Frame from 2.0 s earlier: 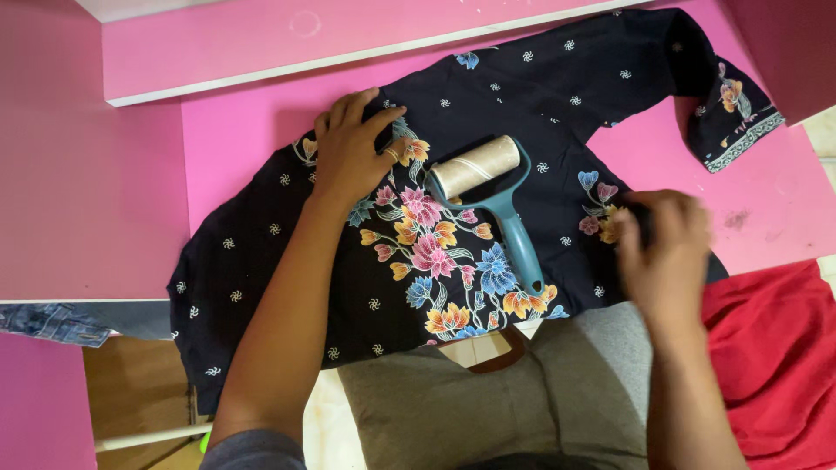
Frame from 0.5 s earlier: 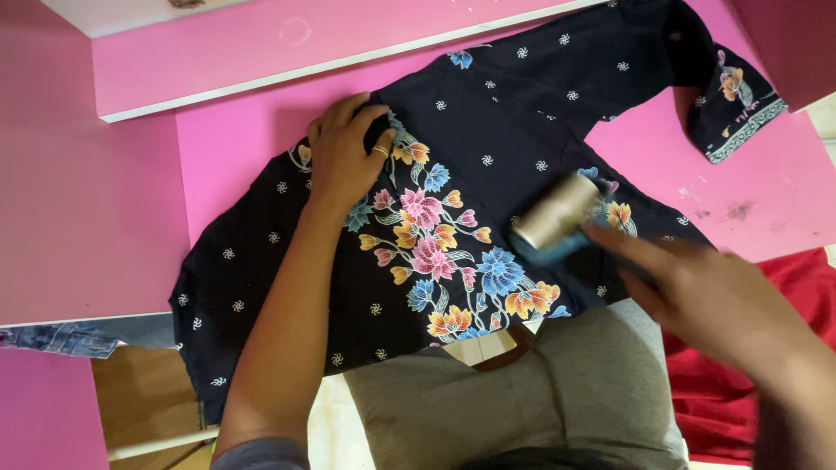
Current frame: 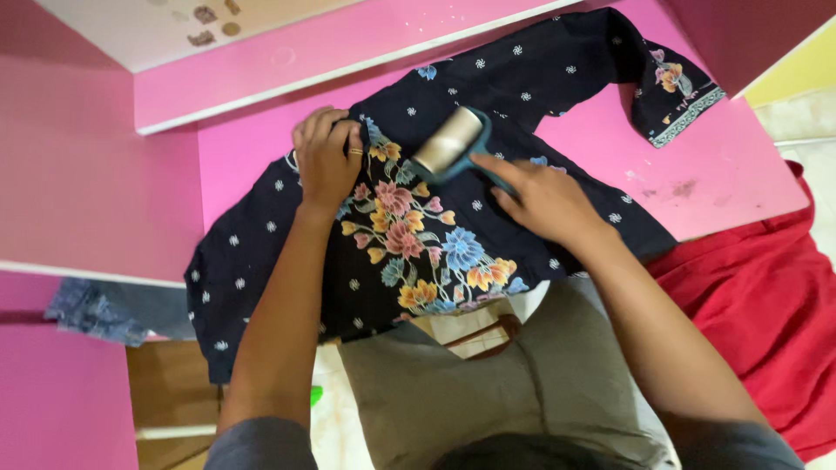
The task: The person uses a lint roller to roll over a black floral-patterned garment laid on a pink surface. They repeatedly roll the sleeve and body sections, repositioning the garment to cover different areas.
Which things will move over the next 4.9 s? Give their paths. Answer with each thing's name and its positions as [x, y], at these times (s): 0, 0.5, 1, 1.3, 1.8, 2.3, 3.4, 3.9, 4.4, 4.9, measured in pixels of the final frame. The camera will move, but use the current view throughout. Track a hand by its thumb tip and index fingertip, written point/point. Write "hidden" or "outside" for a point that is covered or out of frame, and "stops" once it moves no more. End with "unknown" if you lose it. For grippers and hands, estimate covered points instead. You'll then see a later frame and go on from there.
teal lint roller: [460, 154] [437, 138] [447, 145] [461, 150] [529, 243] [549, 256] [547, 256] [489, 180] [542, 226] [473, 156]
left hand: [363, 131]/[358, 126] [465, 275]/[438, 224] [463, 283]/[439, 225] [462, 283]/[439, 224] [468, 291]/[434, 216] [472, 290]/[423, 215] [446, 252]/[411, 207] stops
right hand: [496, 195]/[477, 156] [479, 181]/[458, 150] [489, 183]/[468, 150] [501, 194]/[477, 154] [572, 286]/[543, 237] [594, 295]/[560, 245] [584, 303]/[557, 248] [517, 225]/[504, 182] [584, 272]/[561, 214] [505, 199]/[488, 154]

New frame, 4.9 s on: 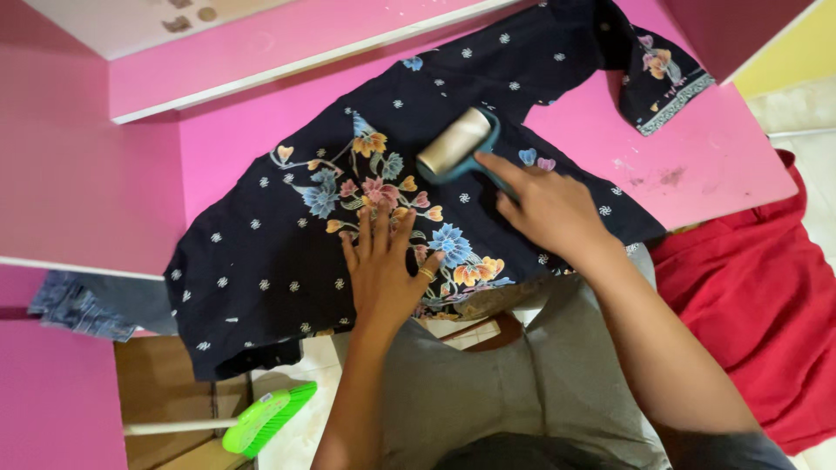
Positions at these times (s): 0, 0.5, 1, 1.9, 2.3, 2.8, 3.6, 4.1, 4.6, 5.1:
teal lint roller: [466, 154] [559, 227] [482, 149] [525, 166] [497, 182] [461, 153] [445, 161] [421, 229] [387, 227] [387, 227]
black floral garment: [398, 196] [398, 196] [398, 196] [398, 196] [398, 196] [398, 196] [396, 206] [366, 254] [375, 256] [375, 249]
left hand: [441, 255]/[409, 209] [440, 253]/[409, 210] [439, 253]/[407, 210] [437, 252]/[404, 210] [439, 251]/[406, 208] [438, 252]/[404, 209] [379, 228]/[348, 197] [340, 290]/[306, 240] [324, 236]/[324, 205] [332, 246]/[326, 210]
right hand: [499, 200]/[481, 153] [610, 281]/[588, 230] [520, 193]/[501, 146] [565, 213]/[547, 166] [538, 228]/[515, 182] [501, 191]/[475, 148] [476, 209]/[459, 167] [461, 285]/[438, 240] [427, 278]/[421, 218] [645, 84]/[673, 44]

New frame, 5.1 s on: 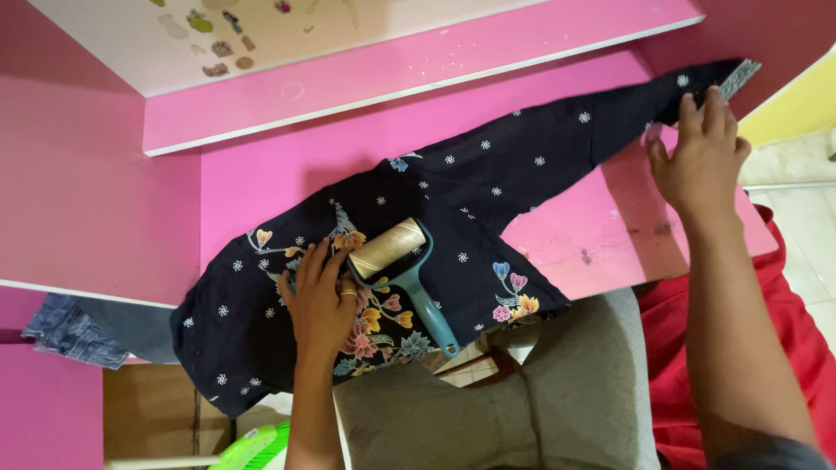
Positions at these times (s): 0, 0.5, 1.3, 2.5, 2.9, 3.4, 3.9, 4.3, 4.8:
teal lint roller: [401, 268] [401, 268] [401, 268] [412, 282] [388, 218] [426, 251] [380, 206] [431, 246] [439, 208]
left hand: [346, 283]/[343, 248] [346, 286]/[347, 247] [343, 289]/[345, 249] [351, 257]/[350, 231] [338, 256]/[330, 230] stops
right hand: [652, 143]/[678, 108] [652, 124]/[676, 91] [653, 130]/[664, 96] [438, 343]/[423, 294] [411, 256]/[402, 223] [458, 284]/[444, 249] [403, 244]/[391, 208] [463, 282]/[447, 245] [499, 211]/[467, 178]

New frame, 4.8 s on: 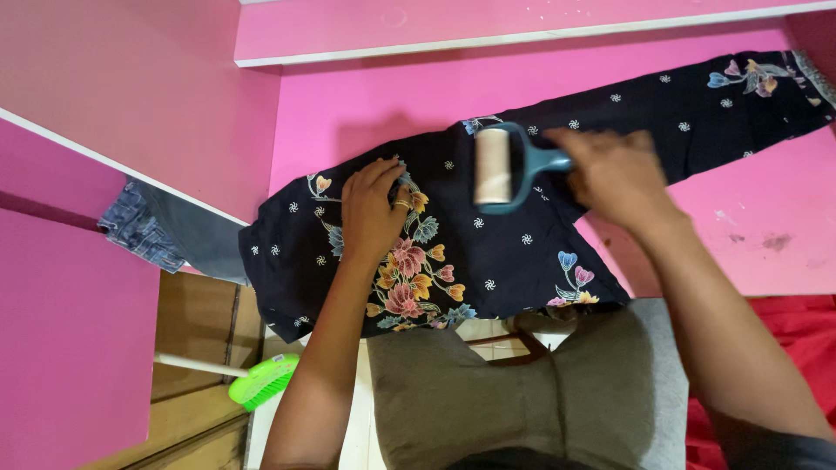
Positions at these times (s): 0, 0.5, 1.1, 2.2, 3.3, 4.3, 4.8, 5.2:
teal lint roller: [512, 164] [464, 188] [464, 163] [508, 141] [520, 143] [542, 137] [546, 137] [565, 138]
left hand: [404, 188]/[400, 167] [403, 189]/[400, 169] [405, 191]/[402, 170] [398, 191]/[404, 167] [467, 133]/[458, 123] [457, 136]/[473, 119] [450, 137]/[469, 134] [444, 140]/[473, 127]
right hand: [581, 176]/[554, 135] [524, 155]/[495, 136] [533, 148]/[512, 119] [580, 120]/[566, 100] [588, 103]/[572, 71] [588, 97]/[580, 95] [590, 106]/[586, 102] [618, 95]/[608, 101]

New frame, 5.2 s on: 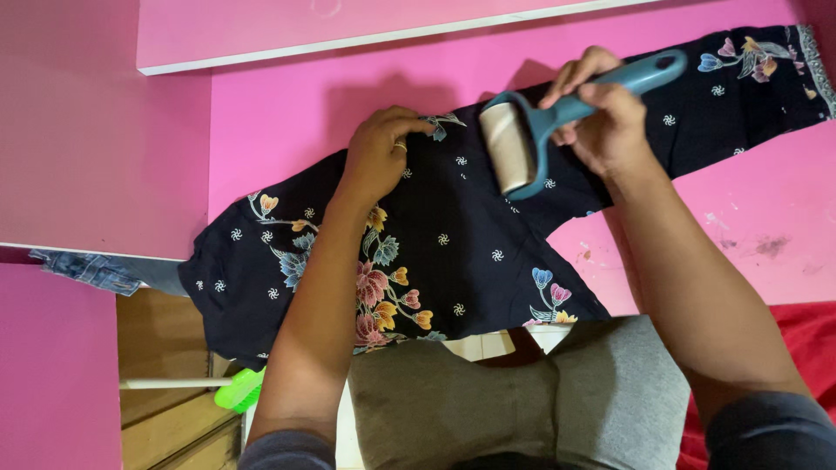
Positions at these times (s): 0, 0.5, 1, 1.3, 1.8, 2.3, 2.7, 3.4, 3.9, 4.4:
teal lint roller: [536, 131] [521, 135] [526, 134] [507, 139] [525, 132] [534, 129] [529, 117] [507, 114] [519, 124] [525, 128]
left hand: [398, 144]/[429, 127] [398, 146]/[429, 126] [399, 144]/[428, 128] [402, 140]/[429, 127] [405, 139]/[428, 126] [409, 138]/[428, 124] [431, 149]/[436, 119] [435, 148]/[439, 119] stops
right hand: [588, 86]/[577, 93] [566, 95]/[558, 101] [567, 93]/[558, 97] [551, 106]/[539, 103] [573, 96]/[561, 97] [584, 90]/[568, 93] [567, 93]/[558, 90] [513, 127]/[523, 109] [522, 124]/[532, 118] [520, 121]/[531, 114]

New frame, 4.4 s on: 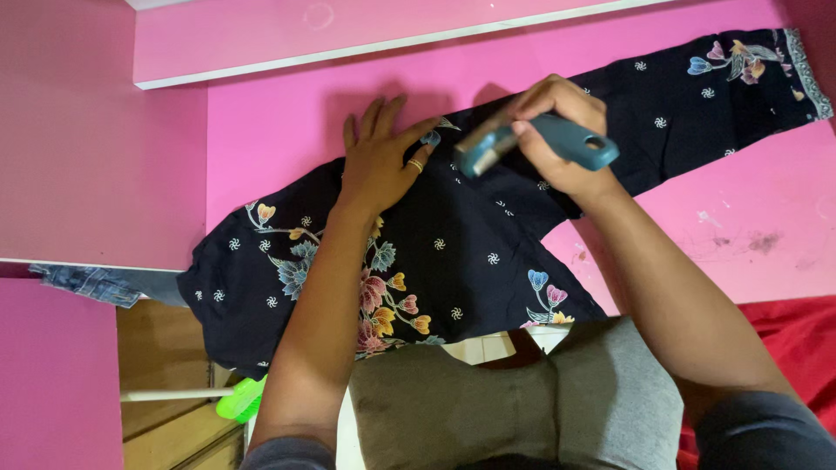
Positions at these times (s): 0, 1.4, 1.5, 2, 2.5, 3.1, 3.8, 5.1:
teal lint roller: [517, 134] [514, 135] [493, 122] [506, 129] [519, 138] [503, 127] stops

